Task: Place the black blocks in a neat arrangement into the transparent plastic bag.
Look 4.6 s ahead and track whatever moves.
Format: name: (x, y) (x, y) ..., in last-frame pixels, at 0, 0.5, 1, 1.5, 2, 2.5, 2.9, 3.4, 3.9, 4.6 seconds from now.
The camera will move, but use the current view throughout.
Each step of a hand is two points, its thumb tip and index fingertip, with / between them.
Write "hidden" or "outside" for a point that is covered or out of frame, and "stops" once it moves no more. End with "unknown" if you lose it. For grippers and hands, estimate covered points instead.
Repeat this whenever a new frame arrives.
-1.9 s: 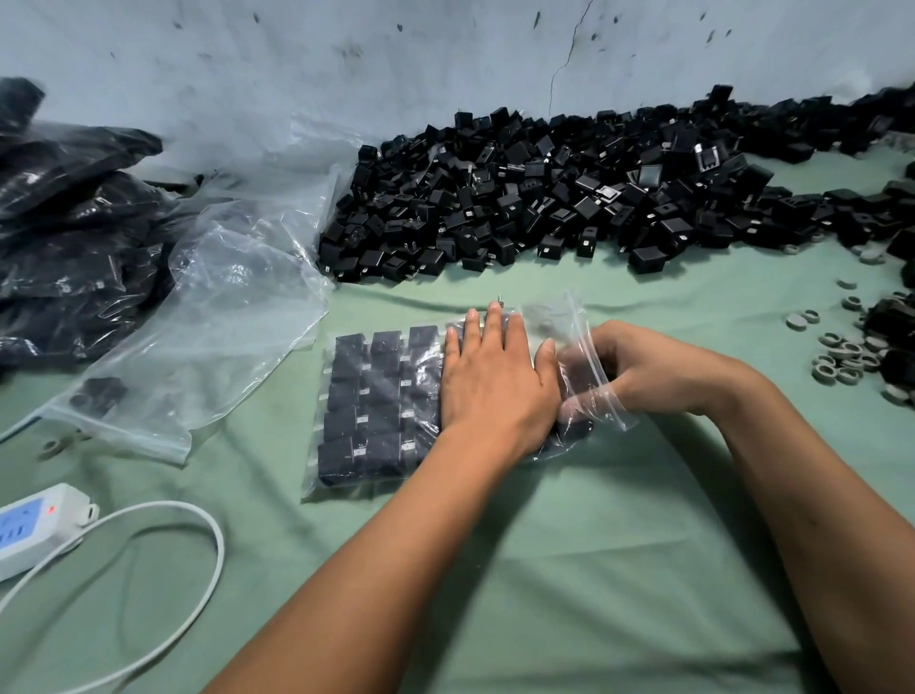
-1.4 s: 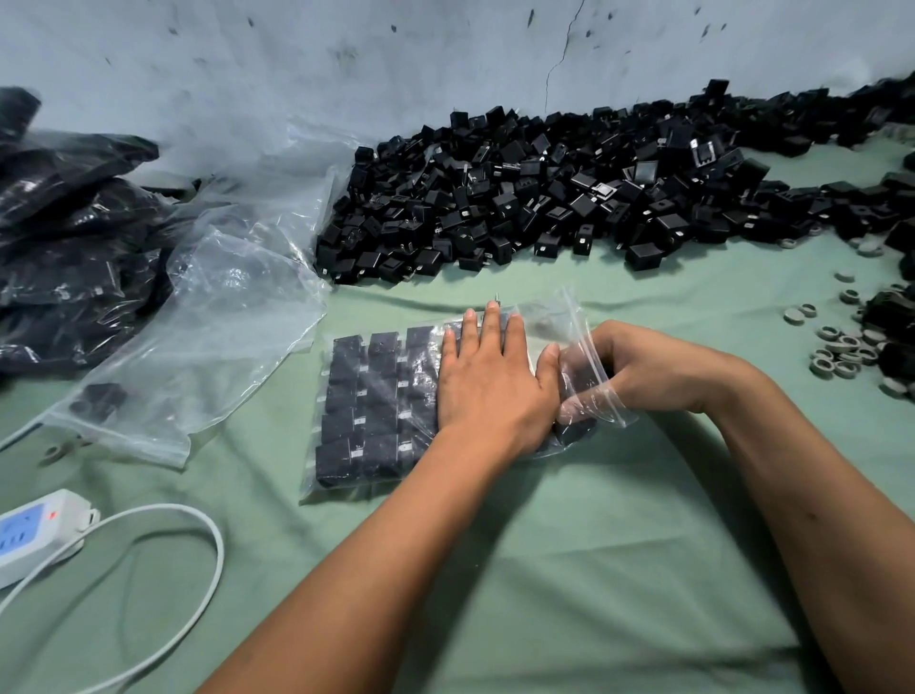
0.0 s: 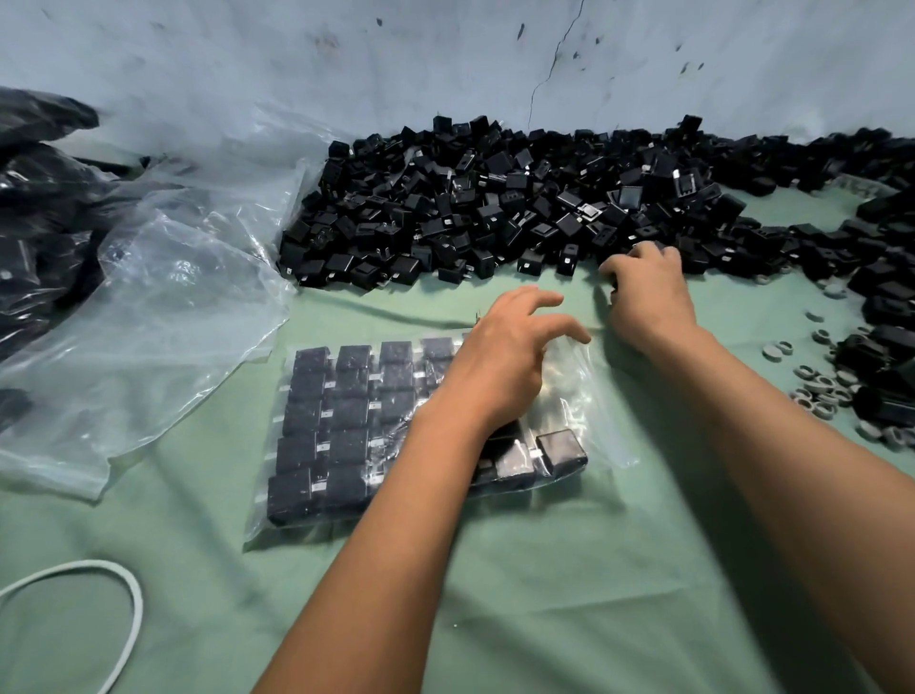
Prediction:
black block: hidden (581, 314) (569, 358) (563, 379) (548, 408) (549, 417) stops
black block: (694, 309) (694, 309) (694, 309) (694, 309) (694, 309) (694, 309) (694, 309) (692, 307) (604, 344) (554, 360)
left hand: (528, 347)/(580, 334) (551, 339)/(570, 331) (550, 339)/(559, 321) stops
right hand: (616, 294)/(605, 275) (574, 339)/(567, 310) (567, 404)/(548, 367) (557, 352)/(551, 358) (545, 385)/(551, 381) (535, 402)/(547, 407) (538, 402)/(543, 407) (650, 331)/(675, 289) (590, 341)/(586, 320) (545, 364)/(545, 356)

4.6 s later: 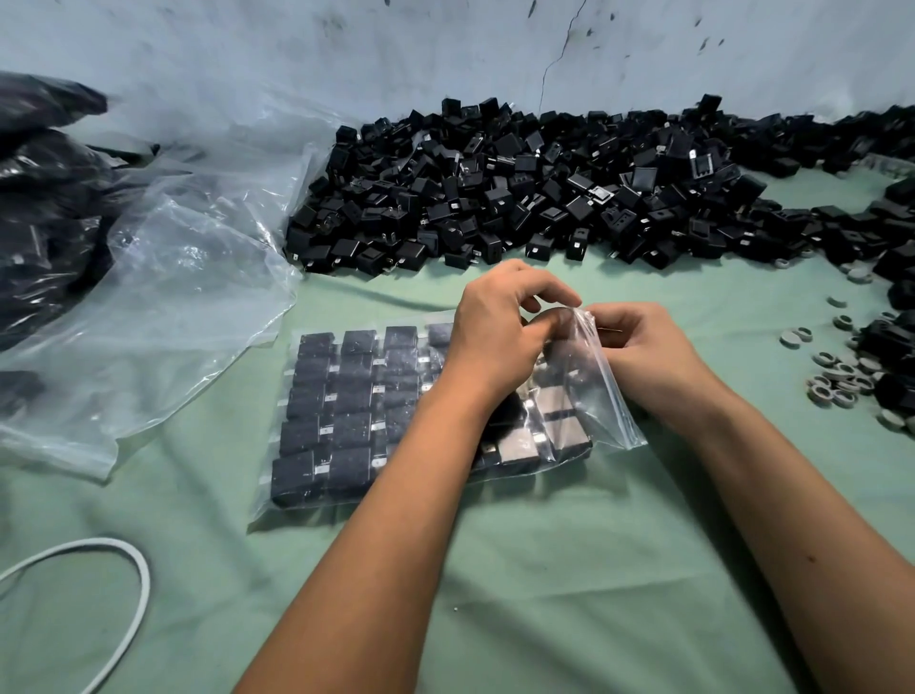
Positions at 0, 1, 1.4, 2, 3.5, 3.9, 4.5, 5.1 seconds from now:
black block: (560, 343) (542, 371) stops
black block: (576, 246) (576, 246) (576, 250) (565, 273) (539, 340) (531, 345) stops
left hand: (560, 318)/(571, 301) (565, 319)/(573, 305) (564, 317)/(572, 305) (564, 318)/(571, 306) (524, 282)/(536, 275) (461, 259)/(491, 268) (461, 251)/(482, 265) (445, 252)/(475, 267)
right hand: (551, 348)/(552, 340) (575, 315)/(568, 320) (568, 274)/(560, 251) (568, 288)/(546, 262) (541, 325)/(535, 323) (542, 333)/(532, 327) (590, 304)/(576, 300) (545, 272)/(540, 253)

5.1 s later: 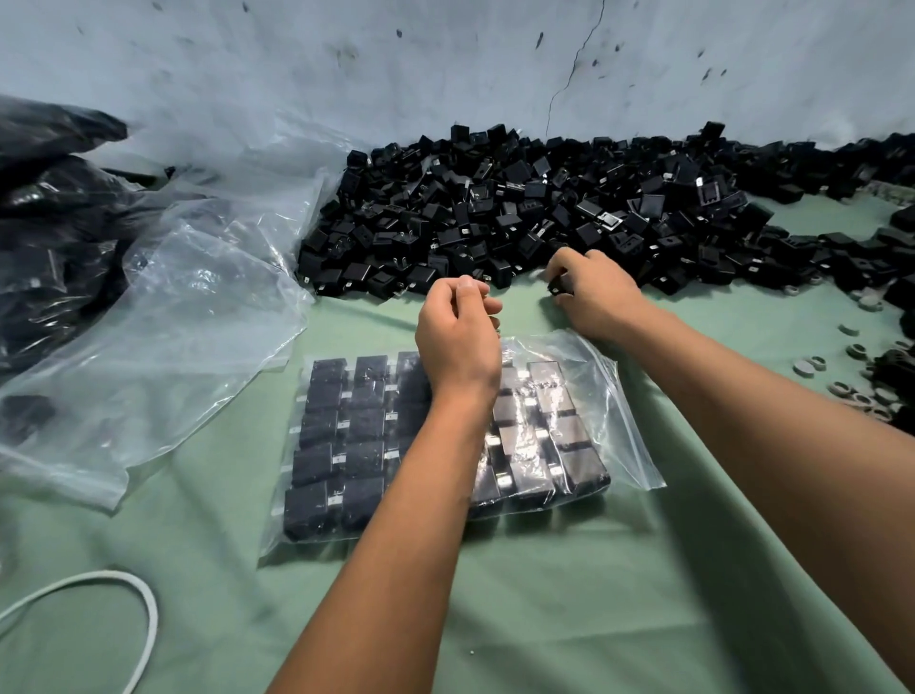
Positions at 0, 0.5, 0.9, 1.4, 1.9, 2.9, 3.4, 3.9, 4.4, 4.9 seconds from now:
black block: (562, 283) (620, 352) (627, 359) (604, 366) (574, 359) (566, 356) (553, 342) (537, 346) (534, 348) hidden
left hand: (459, 280)/(488, 295) (504, 321)/(530, 301) (578, 357)/(609, 346) (587, 351)/(597, 338) (566, 319)/(565, 297) (527, 363)/(553, 349) (480, 346)/(507, 314) (474, 346)/(501, 311) (476, 347)/(503, 314) (529, 323)/(530, 311)
right hand: (555, 297)/(550, 278) (595, 359)/(610, 355) (592, 373)/(592, 359) (574, 367)/(576, 360) (560, 362)/(572, 336) (561, 348)/(572, 322) (566, 345)/(560, 346) (564, 343)/(548, 339) (572, 351)/(550, 327) (564, 352)/(546, 355)

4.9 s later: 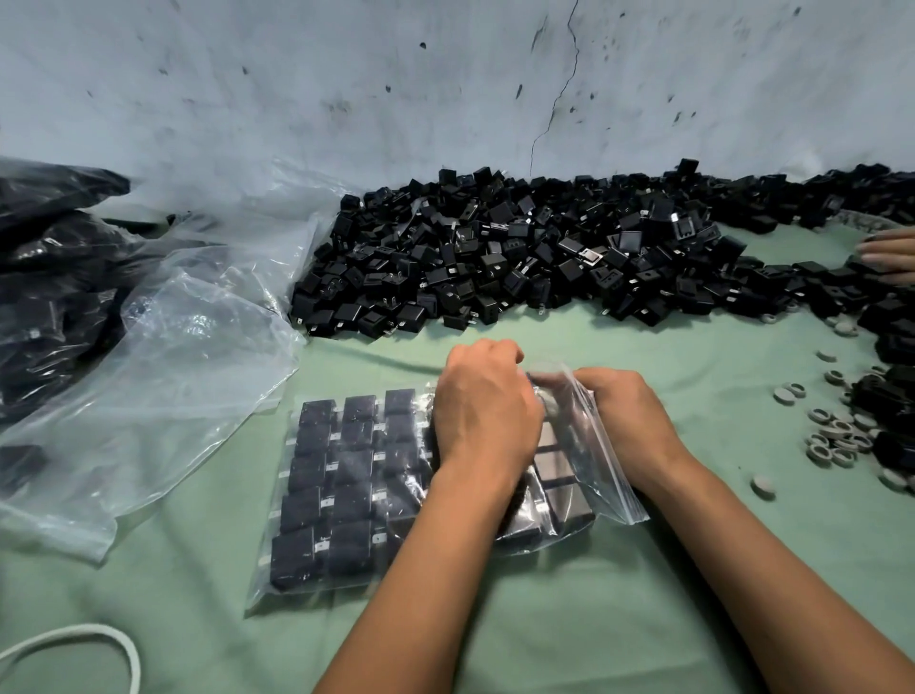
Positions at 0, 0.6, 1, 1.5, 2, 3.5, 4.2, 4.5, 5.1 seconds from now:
transparent zip bag of black blocks: (436, 478) (452, 473) (456, 475) (445, 473) (434, 477) (453, 475) stops
black block: hidden hidden (444, 311) (609, 346) (621, 395) (606, 455) (604, 491) (606, 493) (602, 506)
left hand: (512, 359)/(514, 348) (569, 392)/(534, 346) (564, 406)/(525, 360) (571, 397)/(538, 348) (563, 419)/(612, 410) (584, 419)/(615, 424) (589, 423)/(608, 423) (585, 424)/(604, 417) (601, 437)/(620, 427)
right hand: (546, 388)/(528, 392) (595, 353)/(571, 345) (463, 311)/(425, 294) (585, 356)/(591, 335) (598, 417)/(579, 383) (616, 480)/(587, 448) (611, 479)/(587, 460) (595, 472)/(574, 460) (584, 491)/(569, 466)

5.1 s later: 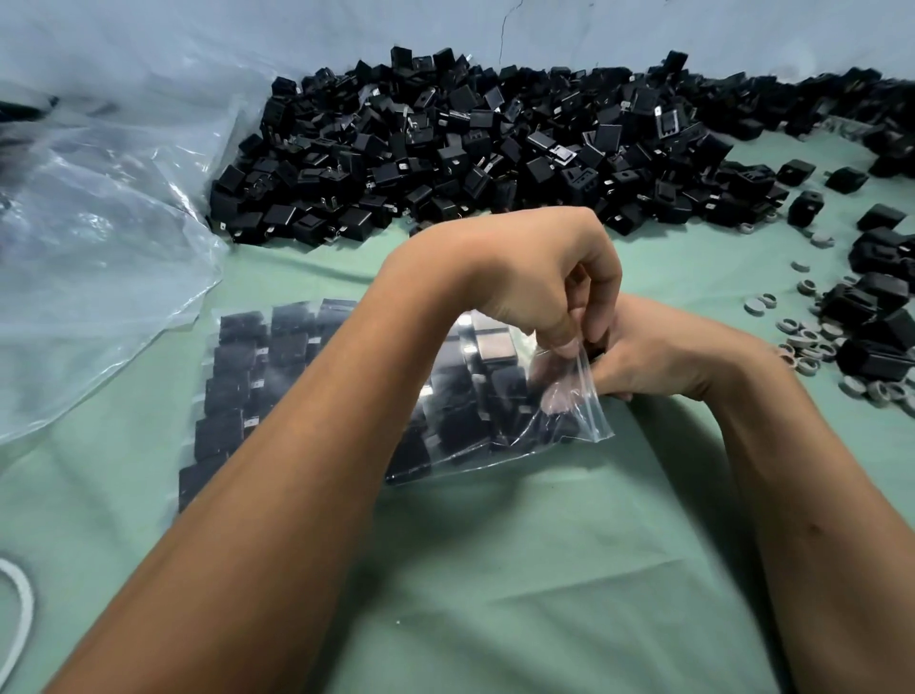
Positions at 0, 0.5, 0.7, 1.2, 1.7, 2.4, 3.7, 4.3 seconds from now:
black block: (427, 236) (427, 236) (427, 236) (427, 236) (427, 236) (599, 302) (553, 358) (548, 366)
left hand: (563, 347)/(585, 334) (514, 329)/(537, 294) (507, 277)/(509, 247) (513, 330)/(477, 276) (498, 330)/(474, 272) (489, 334)/(475, 276) stops
right hand: (541, 403)/(527, 378) (557, 376)/(546, 376) (555, 385)/(548, 380) (546, 336)/(547, 354) (459, 226)/(429, 204) (567, 304)/(567, 288) (559, 357)/(537, 329) (527, 360)/(524, 337)

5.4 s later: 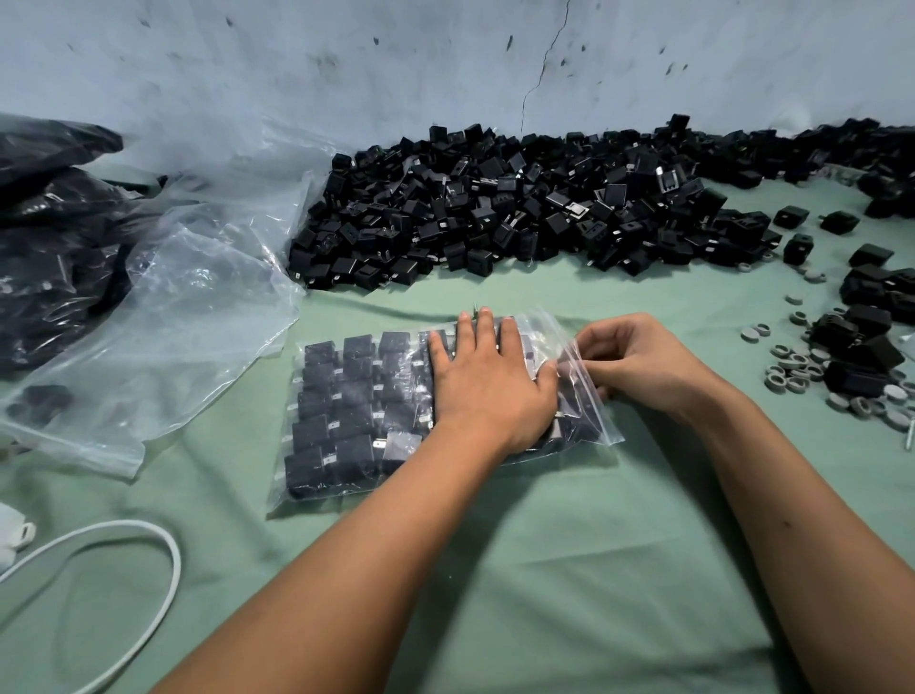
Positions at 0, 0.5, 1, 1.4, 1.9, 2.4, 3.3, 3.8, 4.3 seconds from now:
black block: hidden hidden (507, 267) (600, 316) (595, 339) (592, 347) (583, 351) (567, 359) (564, 363)
right hand: (558, 367)/(563, 371) (514, 288)/(514, 279) (496, 289)/(503, 277) (574, 328)/(584, 305) (579, 339)/(570, 335) (576, 340)/(563, 351) (558, 350)/(548, 350) (553, 342)/(561, 338) (557, 350)/(570, 336)

